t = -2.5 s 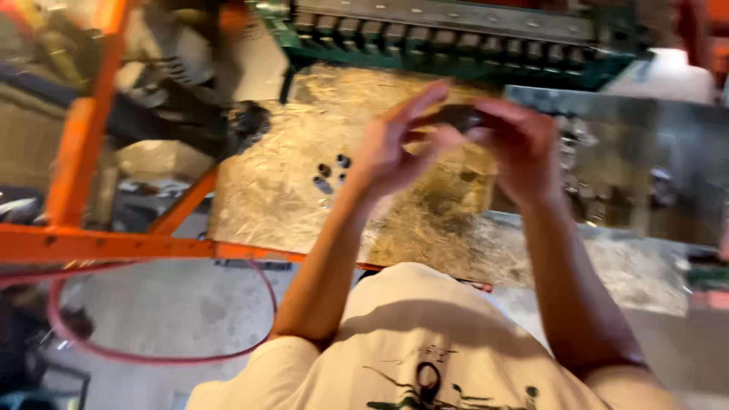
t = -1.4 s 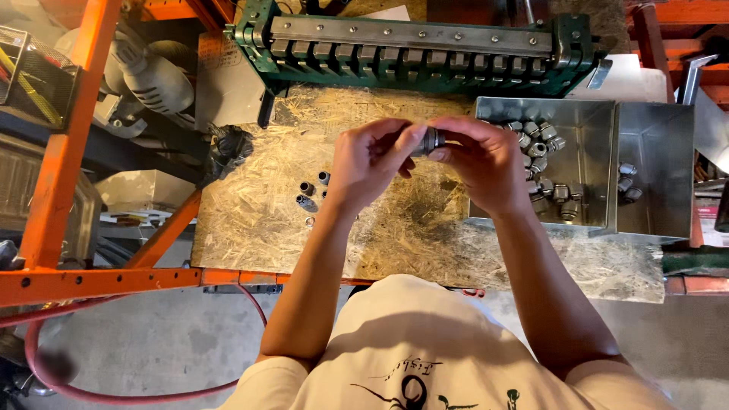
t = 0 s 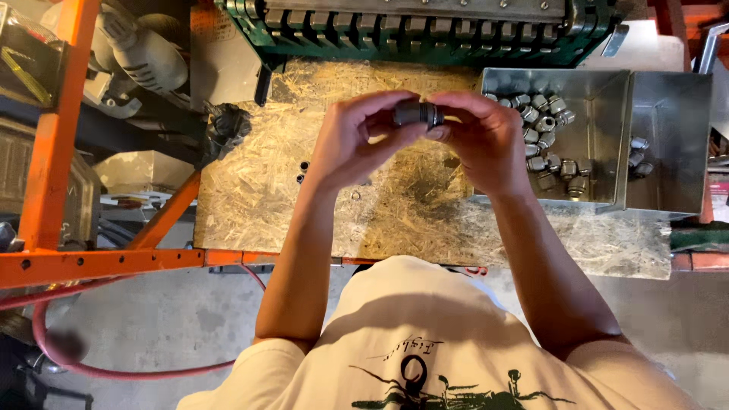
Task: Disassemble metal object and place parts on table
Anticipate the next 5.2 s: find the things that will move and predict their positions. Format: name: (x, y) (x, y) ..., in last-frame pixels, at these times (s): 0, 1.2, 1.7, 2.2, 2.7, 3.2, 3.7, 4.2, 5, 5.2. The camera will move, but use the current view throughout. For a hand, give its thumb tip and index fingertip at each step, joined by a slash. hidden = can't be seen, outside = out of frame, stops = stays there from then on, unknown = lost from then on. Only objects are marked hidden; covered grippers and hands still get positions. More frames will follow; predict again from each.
threaded metal fitting body: (428, 114) (440, 122) (440, 123) (417, 120) (421, 121) (414, 124) (410, 125) (411, 127) (416, 132) (418, 135)
metal cap nut: (407, 113) (369, 156) hidden hidden hidden hidden hidden hidden hidden hidden
thin metal lock ring: (436, 115) (458, 122) (457, 125) (433, 117) (435, 119) (430, 121) (429, 127) (431, 125) (435, 129) (436, 130)
left hand: (422, 133)/(423, 96) (374, 157)/(367, 151) (401, 136)/(388, 107) (430, 137)/(430, 99) (432, 135)/(431, 101) (422, 133)/(418, 102) (418, 141)/(419, 113) (423, 140)/(419, 106) (427, 147)/(424, 110) (434, 153)/(430, 115)
right hand: (429, 131)/(436, 101) (449, 136)/(462, 108) (450, 137)/(460, 108) (425, 126)/(429, 105) (436, 121)/(437, 103) (433, 127)/(430, 108) (429, 138)/(433, 116) (429, 138)/(434, 112) (431, 144)/(435, 101) (433, 132)/(428, 115)

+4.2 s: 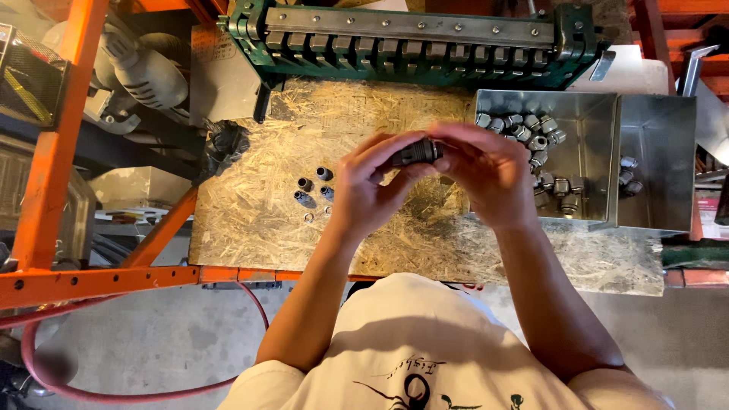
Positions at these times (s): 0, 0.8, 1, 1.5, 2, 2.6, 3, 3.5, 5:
left hand: (426, 165)/(422, 133) (431, 173)/(429, 137) (438, 179)/(435, 143) (430, 175)/(429, 142) (428, 172)/(423, 137) (419, 165)/(420, 132) (416, 160)/(415, 129) (423, 165)/(419, 132) (422, 165)/(417, 133)
right hand: (432, 163)/(437, 139) (434, 169)/(438, 128) (436, 157)/(431, 141) (437, 151)/(425, 155) (432, 166)/(437, 138) (420, 156)/(420, 138) (429, 146)/(422, 127) (428, 140)/(422, 143) (434, 148)/(425, 134)

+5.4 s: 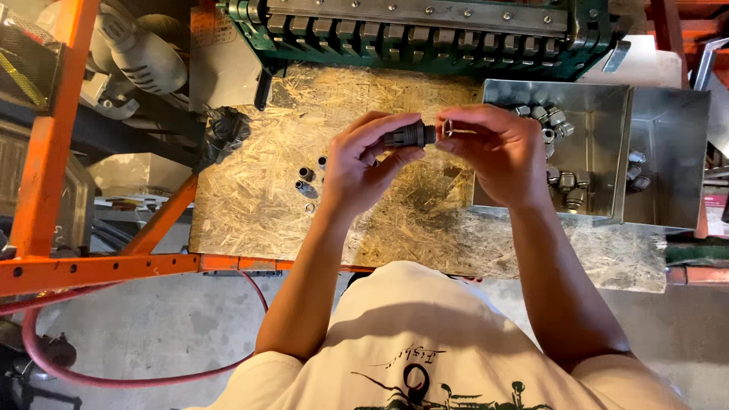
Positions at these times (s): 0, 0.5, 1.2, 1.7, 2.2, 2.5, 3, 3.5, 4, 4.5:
threaded metal fitting body: (408, 136) (374, 168) (378, 176) (380, 181) (380, 181) (380, 181) (380, 181) (380, 181) (380, 181) hidden
thin metal lock ring: (448, 128) (454, 136) (454, 158) (399, 195) (378, 202) (373, 201) (376, 200) hidden hidden hidden
threaded metal fitting body: hidden hidden hidden hidden hidden hidden hidden hidden (516, 155) (452, 142)
metal cap nut: hidden hidden hidden hidden hidden hidden hidden hidden (508, 154) (440, 140)
left hand: (420, 150)/(414, 115) (385, 170)/(379, 160) (397, 181)/(390, 169) (402, 190)/(399, 187) (368, 199)/(370, 200) (372, 199)/(370, 199) (391, 204)/(390, 204) (407, 205)/(405, 205) (412, 197)/(411, 195) (444, 155)/(438, 116)
right hand: (438, 147)/(446, 116) (444, 151)/(452, 124) (447, 171)/(449, 146) (407, 204)/(402, 177) (428, 219)/(426, 205) (450, 203)/(450, 195) (529, 182)/(539, 175) (529, 181)/(543, 166) (502, 164)/(524, 144) (443, 168)/(441, 131)

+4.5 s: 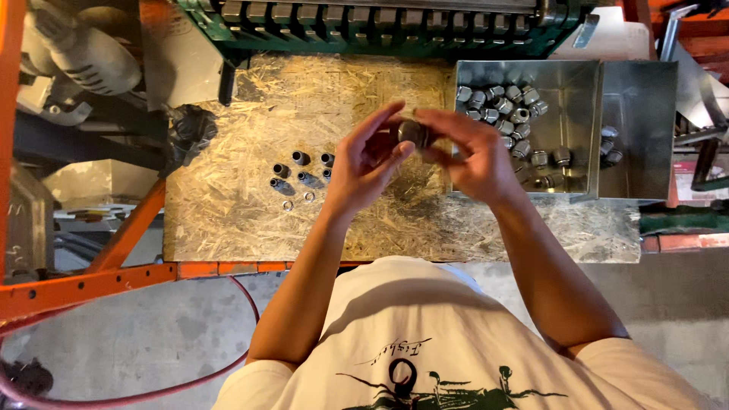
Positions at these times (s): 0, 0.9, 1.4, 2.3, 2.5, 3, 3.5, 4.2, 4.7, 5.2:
threaded metal fitting body: (423, 136) (423, 138) (423, 140) (422, 138) (421, 135) (418, 137) (416, 137) (420, 140) (418, 133) (438, 126)
metal cap nut: (410, 133) (404, 143) (406, 142) (407, 144) (404, 139) (399, 143) (398, 142) (402, 149) (396, 138) (400, 124)
thin metal lock ring: hidden hidden (430, 137) (430, 136) (427, 134) (425, 135) (423, 135) (428, 136) (428, 132) (457, 127)
left hand: (415, 150)/(406, 108) (417, 158)/(402, 98) (410, 156)/(409, 119) (411, 161)/(412, 109) (417, 168)/(391, 88) (408, 161)/(410, 120) (401, 147)/(399, 128) (407, 158)/(415, 125) (407, 153)/(410, 118) (406, 147)/(409, 112)
right hand: (415, 162)/(411, 125) (416, 149)/(420, 120) (417, 147)/(421, 122) (422, 142)/(423, 118) (421, 142)/(424, 116) (413, 144)/(416, 121) (411, 146)/(416, 122) (416, 144)/(420, 120) (416, 146)/(419, 121) (444, 139)/(451, 112)

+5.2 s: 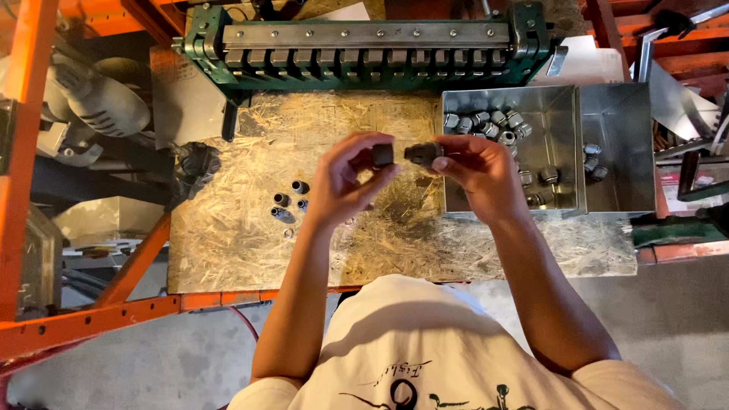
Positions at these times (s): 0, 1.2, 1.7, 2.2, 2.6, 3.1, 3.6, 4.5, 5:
threaded metal fitting body: (423, 154) (423, 151) (395, 162) (398, 164) (394, 167) (393, 162) (388, 164) (388, 166) (389, 169)
metal cap nut: (383, 155) (366, 184) stops
thin metal lock ring: (440, 154) (441, 151) (411, 156) (413, 159) (408, 166) (409, 158) (406, 160) stops
left hand: (394, 174)/(394, 142) (377, 133)/(381, 120) (408, 177)/(407, 145) (407, 177)/(402, 148) (402, 181)/(401, 152) stops
right hand: (428, 165)/(434, 141) (430, 164)/(440, 131) (408, 163)/(409, 138) (415, 161)/(413, 145) (410, 176)/(411, 148) (416, 157)/(408, 151) (411, 180)/(404, 141) (412, 173)/(408, 143) (412, 166)/(402, 162)

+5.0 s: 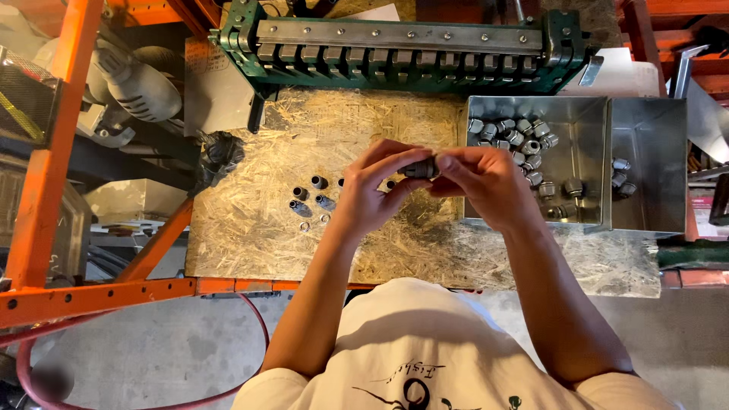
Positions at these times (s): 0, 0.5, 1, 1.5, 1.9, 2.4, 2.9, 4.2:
threaded metal fitting body: (418, 169) (418, 169) (410, 164) (392, 184) (394, 197) stops
thin metal lock ring: (436, 165) (438, 164) (446, 156) (478, 139) (483, 154) (432, 174) (390, 222) (389, 219)
left hand: (429, 179)/(428, 151) (432, 183)/(431, 154) (419, 174)/(417, 146) (398, 184)/(392, 172) (396, 203)/(392, 193) (423, 168)/(431, 166) (386, 224)/(384, 225) (411, 234)/(411, 222)
right hand: (440, 167)/(430, 163) (438, 166)/(430, 160) (439, 171)/(439, 147) (469, 151)/(480, 123) (473, 166)/(484, 138) (426, 184)/(428, 160) (421, 228)/(422, 208) (530, 201)/(534, 195)

